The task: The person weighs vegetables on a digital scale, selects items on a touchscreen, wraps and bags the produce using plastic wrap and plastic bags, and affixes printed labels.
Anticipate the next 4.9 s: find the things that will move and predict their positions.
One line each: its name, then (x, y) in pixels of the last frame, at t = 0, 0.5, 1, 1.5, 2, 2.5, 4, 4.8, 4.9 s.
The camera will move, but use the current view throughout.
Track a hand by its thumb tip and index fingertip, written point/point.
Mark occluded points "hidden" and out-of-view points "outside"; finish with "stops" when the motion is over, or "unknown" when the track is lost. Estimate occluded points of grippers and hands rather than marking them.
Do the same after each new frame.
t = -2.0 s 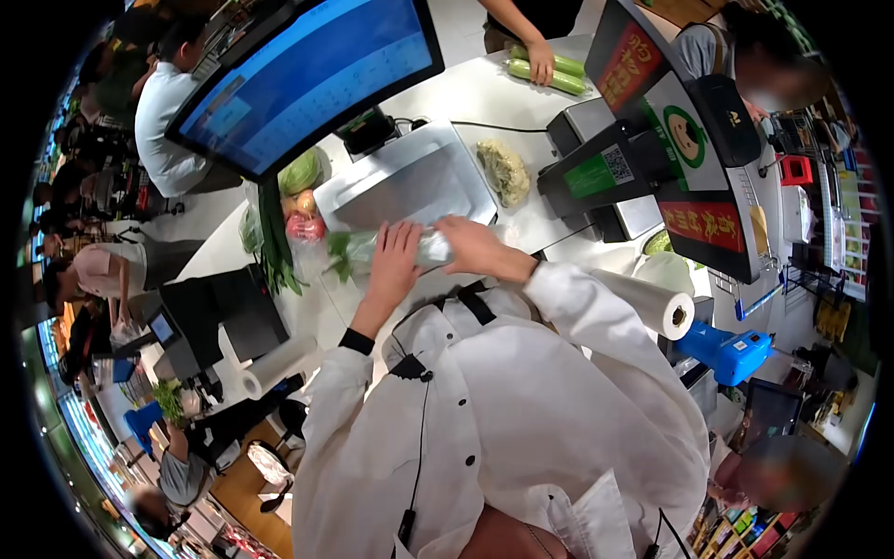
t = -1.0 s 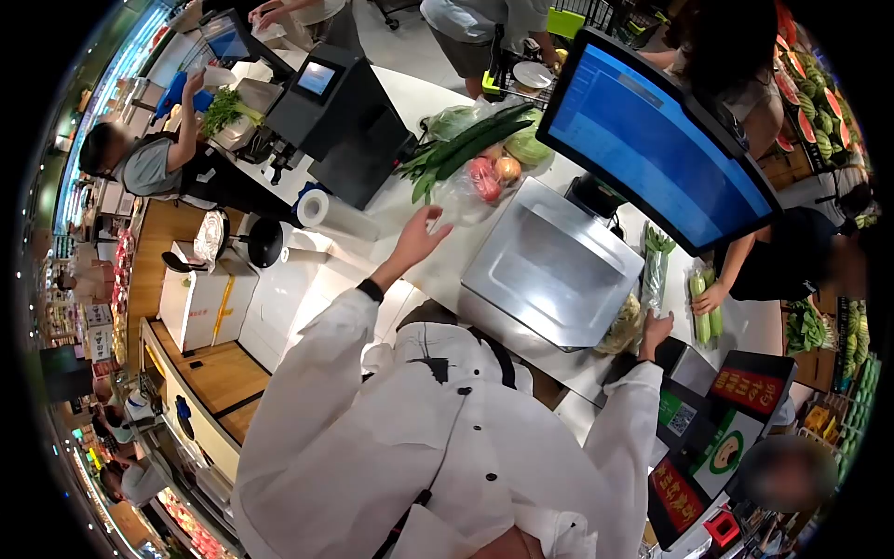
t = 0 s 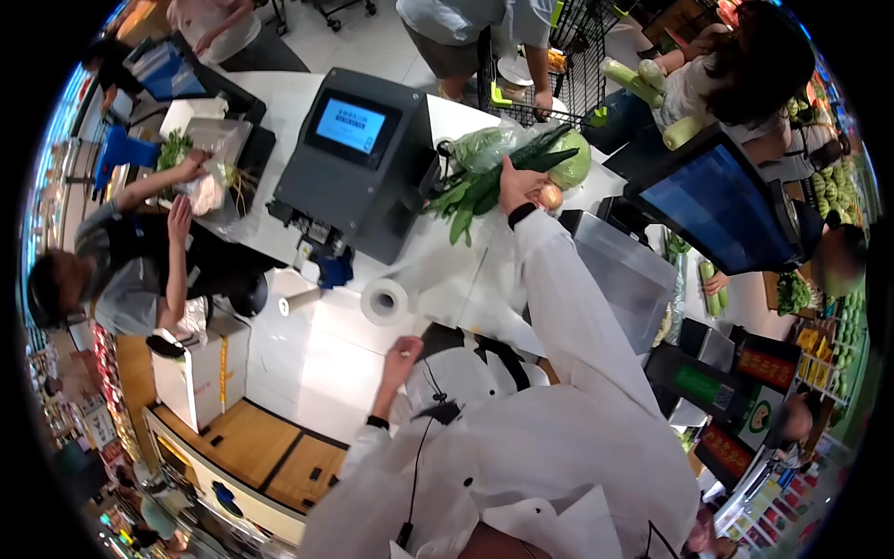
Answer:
pair of dark green cucumbers: (524, 164) (532, 167) (537, 180) (609, 310) (618, 293) stops
roll of clear plastic bags: (398, 293) (398, 293) (398, 293) (398, 293) (398, 293) (398, 293) (387, 283) (514, 348) (504, 338)
left hand: (419, 344)/(418, 341) (417, 347)/(413, 341) (444, 331)/(444, 325) (472, 324)/(471, 316) (522, 341)/(517, 330) (549, 333)/(546, 324) (414, 283)/(373, 272) (479, 294)/(520, 293) (482, 299)/(511, 298)
right hand: (502, 160)/(548, 177) (508, 159)/(550, 190) (503, 189)/(553, 202) (600, 331)/(618, 297) (611, 314)/(631, 274) (644, 372)/(656, 363) (600, 366)/(601, 359) (548, 307)/(540, 309) (576, 308)/(565, 313)

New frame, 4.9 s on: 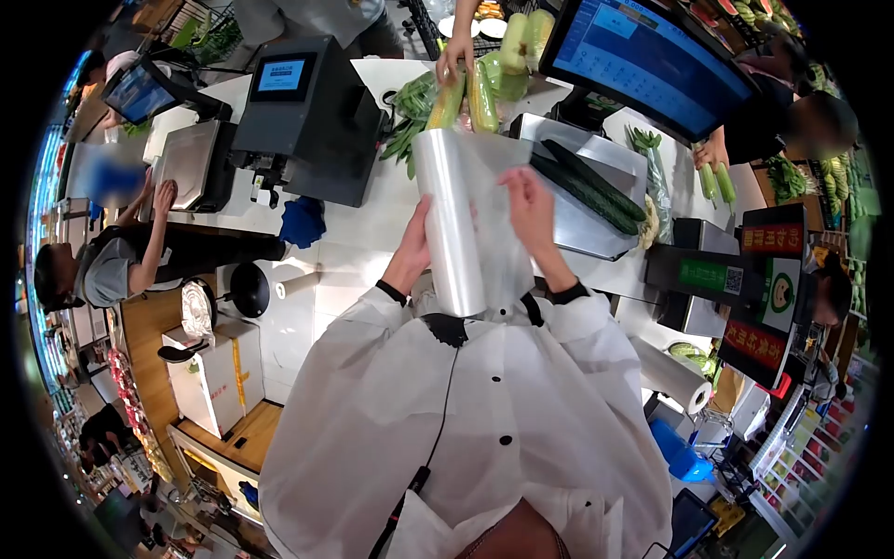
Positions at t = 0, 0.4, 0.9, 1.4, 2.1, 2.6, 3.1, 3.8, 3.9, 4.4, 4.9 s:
pair of dark green cucumbers: (587, 186) (587, 186) (587, 186) (587, 186) (587, 186) (587, 186) (587, 186) (583, 182) (582, 182) (584, 183) (597, 170)
roll of clear plastic bags: (448, 224) (411, 225) (413, 224) (375, 205) (377, 232) (459, 217) stops
clear plastic bag: (496, 224) (530, 229) (595, 242) (664, 319) (616, 274) (599, 255) (580, 235) (574, 232) (572, 233) (571, 230) (568, 222)
left hand: (423, 194)/(458, 195) (395, 213)/(432, 212) (399, 226)/(428, 216) (393, 211)/(359, 195) (387, 235)/(367, 225) (564, 208)/(564, 205) (571, 229)/(578, 211) (545, 244)/(576, 230) (554, 242)/(576, 224) (550, 243)/(567, 224) (554, 198)/(564, 178)
right hand: (512, 173)/(505, 184) (632, 213)/(620, 219) (694, 267)/(690, 264) (684, 312)/(673, 305) (621, 240)/(601, 250) (605, 216)/(598, 208) (600, 218)/(609, 213) (584, 198)/(598, 167) (582, 203)/(593, 169) (590, 208)/(598, 164) (611, 199)/(624, 166)

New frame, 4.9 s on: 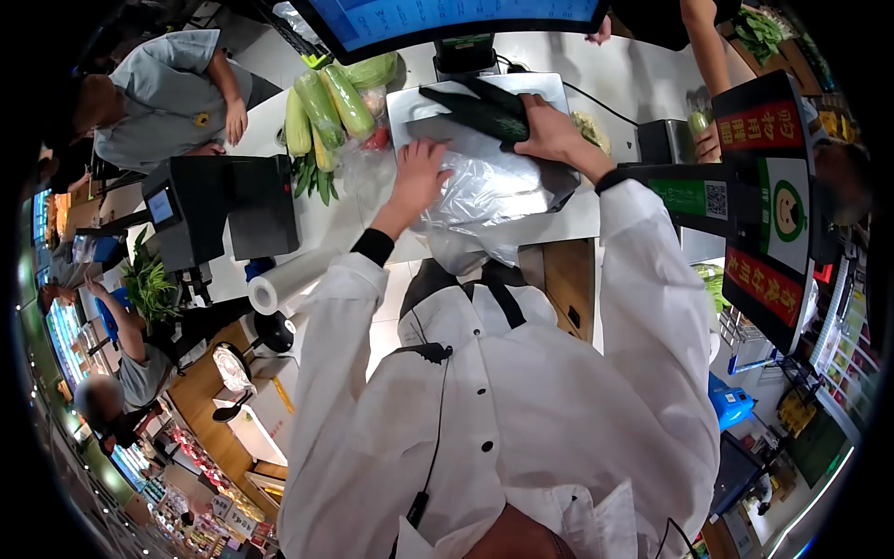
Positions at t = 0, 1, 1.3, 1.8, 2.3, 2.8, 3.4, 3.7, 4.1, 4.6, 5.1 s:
pair of dark green cucumbers: (496, 116) (476, 162) (483, 161) (484, 162) (481, 162) (476, 155) (477, 152) (470, 179) (471, 171) (469, 182) (472, 163)
clear plastic bag: (478, 193) (456, 195) (467, 199) (474, 197) (473, 190) (465, 187) (468, 183) (466, 187) (467, 178) (467, 185) (470, 165)
left hand: (452, 172)/(453, 147) (443, 138)/(441, 134) (464, 170)/(461, 138) (465, 176)/(460, 154) (459, 176)/(455, 166) (457, 175)/(451, 164) (462, 170)/(470, 143) (451, 187)/(470, 166) (453, 195)/(466, 153) (458, 194)/(475, 165) (467, 189)/(469, 154)
right hand: (520, 145)/(524, 98) (486, 181)/(480, 135) (501, 187)/(511, 136) (506, 179)/(502, 142) (502, 174)/(497, 143) (497, 179)/(512, 142) (499, 173)/(500, 143) (487, 199)/(493, 159) (484, 193)/(490, 153) (490, 198)/(492, 163) (484, 187)/(487, 154)

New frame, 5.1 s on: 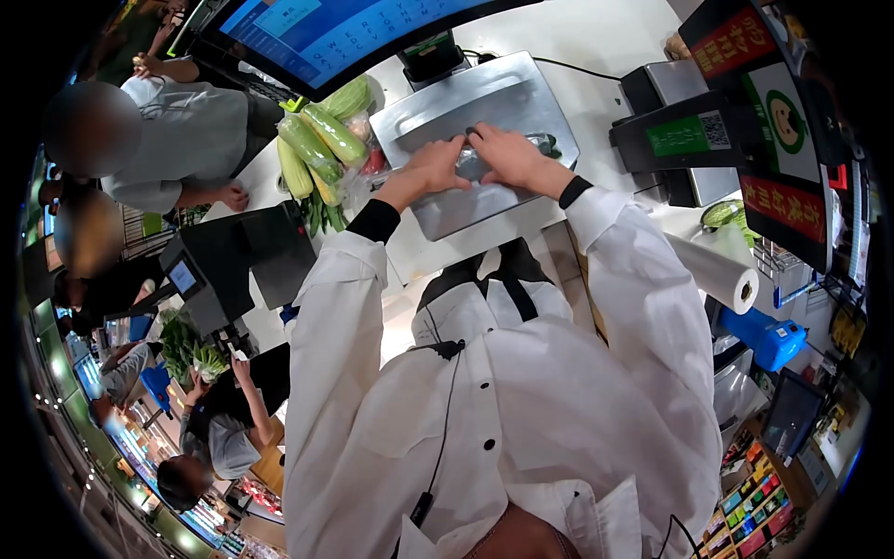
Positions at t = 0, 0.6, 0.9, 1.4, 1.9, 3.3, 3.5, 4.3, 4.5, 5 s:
pair of dark green cucumbers: (469, 161) (480, 180) (511, 169) (526, 168) (523, 167) (471, 185) (473, 189) stops
clear plastic bag: (467, 164) (476, 183) (503, 172) (521, 171) (516, 170) (465, 187) (467, 191) stops
white printed price label: hidden hidden hidden (579, 175) (597, 175) (448, 122) (449, 121) (480, 178) (481, 181) (483, 189)
left hand: (470, 187)/(463, 153) (482, 208)/(468, 163) (481, 204)/(460, 162) (478, 201)/(455, 161) (474, 186)/(457, 161) (488, 201)/(460, 169) (487, 201)/(463, 180) (483, 199)/(467, 177) (482, 199)/(462, 171) (480, 205)/(466, 179)
right hand: (487, 181)/(480, 148) (497, 198)/(492, 158) (587, 187)/(596, 173) (574, 184)/(584, 167) (602, 175)/(606, 172) (495, 183)/(462, 124) (492, 182)/(465, 125) (484, 176)/(487, 164) (482, 182)/(485, 165) (491, 198)/(485, 179)

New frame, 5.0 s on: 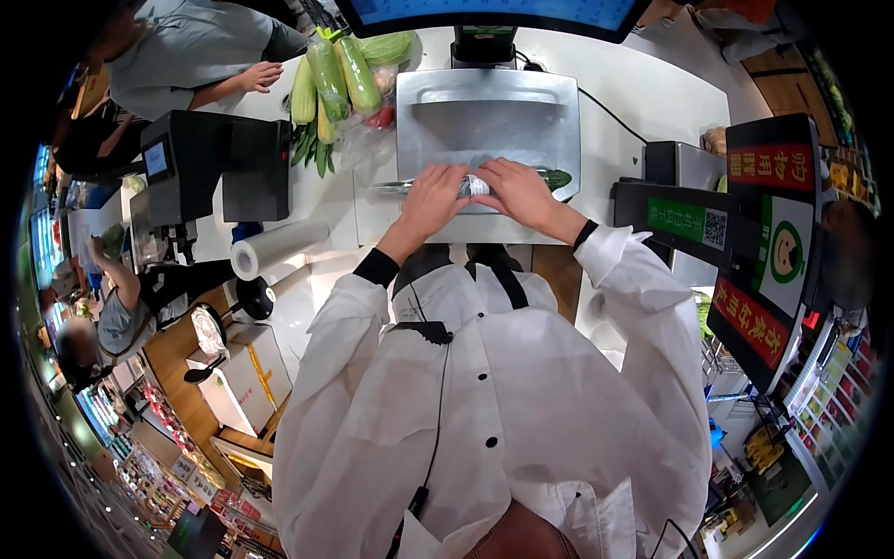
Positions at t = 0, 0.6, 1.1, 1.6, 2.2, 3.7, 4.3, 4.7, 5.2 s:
pair of dark green cucumbers: (475, 184) (467, 161) (639, 121) (625, 115) (362, 11) (362, 11) (362, 11) (362, 11) hidden
clear plastic bag: (468, 186) (464, 161) (640, 114) (625, 109) (362, 11) (362, 11) (362, 11) (362, 11) hidden
white printed price label: (476, 186) (469, 164) hidden hidden hidden hidden hidden hidden hidden
plastic-wrapped corn cob: (328, 78) (328, 78) (328, 78) (326, 73) (283, 139) (475, 141) stops
plastic-wrapped corn cob: (358, 74) (358, 74) (358, 74) (358, 74) (358, 74) (511, 138) stops
plastic-wrapped corn cob: (326, 123) (326, 123) (326, 123) (326, 123) (326, 123) (326, 123) (332, 99) (340, 90) (445, 161)
pale corn cob in husk: (303, 91) (303, 91) (303, 91) (303, 91) (303, 91) (303, 91) (311, 92) (294, 94) (277, 149)
left hand: (467, 199)/(465, 170) (448, 165)/(458, 135) (362, 159)/(347, 156) (354, 73)/(315, 75) (258, 143)/(289, 112) (378, 84)/(355, 84) (321, 99)/(296, 99) (274, 100)/(301, 86) (244, 172)/(295, 127)
right hand: (481, 198)/(482, 177) (488, 201)/(484, 162) (621, 118)/(628, 120) (605, 119)/(616, 118) (405, 99)/(409, 86) (502, 146)/(534, 120) (318, 89)/(347, 74) (321, 101)/(340, 80) (477, 133)/(478, 117)

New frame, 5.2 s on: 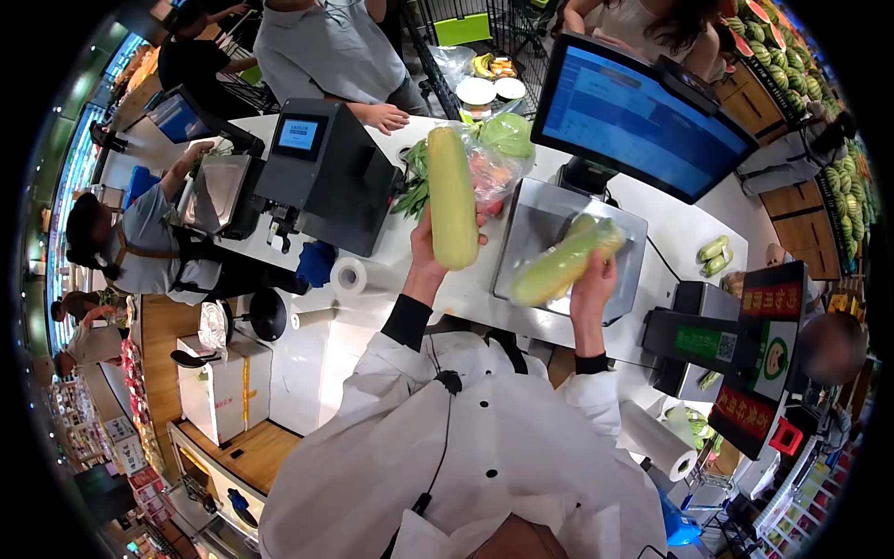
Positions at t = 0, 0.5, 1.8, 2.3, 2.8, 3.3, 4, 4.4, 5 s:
plastic-wrapped corn cob: (566, 263) (627, 320) (613, 309) (631, 287) (617, 269) stops
pale corn cob in husk: (451, 197) (513, 258) (545, 254) (535, 247) (539, 242) (535, 239) (539, 241) stops
left hand: (426, 201)/(472, 187) (479, 217)/(547, 250) (553, 277)/(558, 224) (553, 236)/(536, 225) (552, 231)/(535, 219) (536, 245)/(519, 226) (539, 262)/(522, 235) (529, 255)/(510, 235) (438, 300)/(429, 295)
right hand: (598, 250)/(596, 238) (664, 296)/(644, 277) (652, 286)/(623, 274) (652, 260)/(642, 261) (623, 238)/(630, 246) (635, 302)/(645, 295) (622, 321)/(629, 311) (617, 323)/(625, 312) (539, 293)/(550, 266)

